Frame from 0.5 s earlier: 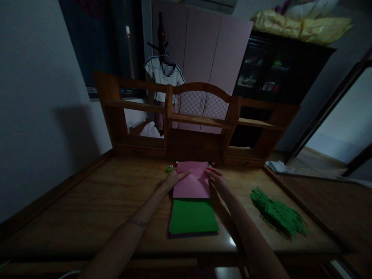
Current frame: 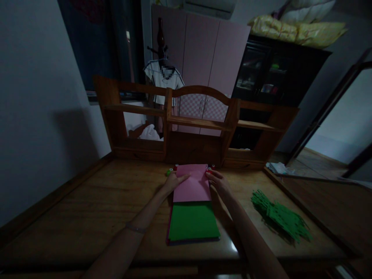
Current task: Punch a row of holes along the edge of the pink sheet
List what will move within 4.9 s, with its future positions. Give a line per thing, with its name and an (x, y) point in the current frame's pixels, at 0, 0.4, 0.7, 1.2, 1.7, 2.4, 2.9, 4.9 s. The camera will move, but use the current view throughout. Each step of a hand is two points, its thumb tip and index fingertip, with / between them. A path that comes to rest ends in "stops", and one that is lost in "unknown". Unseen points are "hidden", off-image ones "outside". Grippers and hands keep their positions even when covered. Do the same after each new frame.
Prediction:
red craft punch: (209, 173) (209, 174) (210, 173) (209, 172) (211, 173) (211, 172) (210, 172) (218, 170)
right hand: (209, 174)/(208, 171) (209, 175)/(208, 170) (210, 173)/(207, 171) (208, 175)/(208, 172) (209, 174)/(208, 171) (209, 173)/(209, 171) (210, 174)/(209, 171) (222, 167)/(218, 169)

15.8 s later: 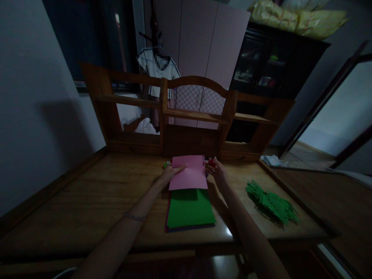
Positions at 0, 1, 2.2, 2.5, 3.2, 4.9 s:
red craft punch: (212, 164) (220, 165) (214, 169) (214, 170) (214, 171) (218, 166)
right hand: (217, 159)/(211, 162) (221, 160)/(219, 165) (210, 168)/(210, 168) (211, 168)/(210, 169) (209, 171)/(209, 170) (219, 162)/(218, 164)

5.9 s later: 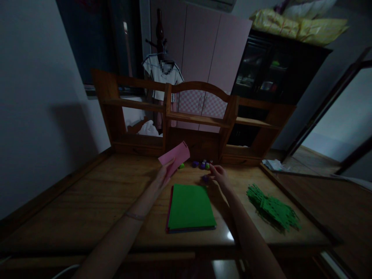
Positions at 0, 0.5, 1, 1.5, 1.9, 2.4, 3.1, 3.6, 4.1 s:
pink paper sheet: (180, 164) (176, 158) (182, 166) (189, 175) stops
red craft punch: (214, 169) (213, 170) (230, 169) (222, 168) (212, 168) (208, 170) stops
right hand: (212, 166)/(211, 167) (208, 168)/(209, 169) (231, 164)/(229, 166) (226, 163)/(222, 167) (213, 165)/(211, 171) (212, 164)/(208, 173) (208, 168)/(207, 172) (205, 172)/(204, 172) (205, 171)/(204, 171)

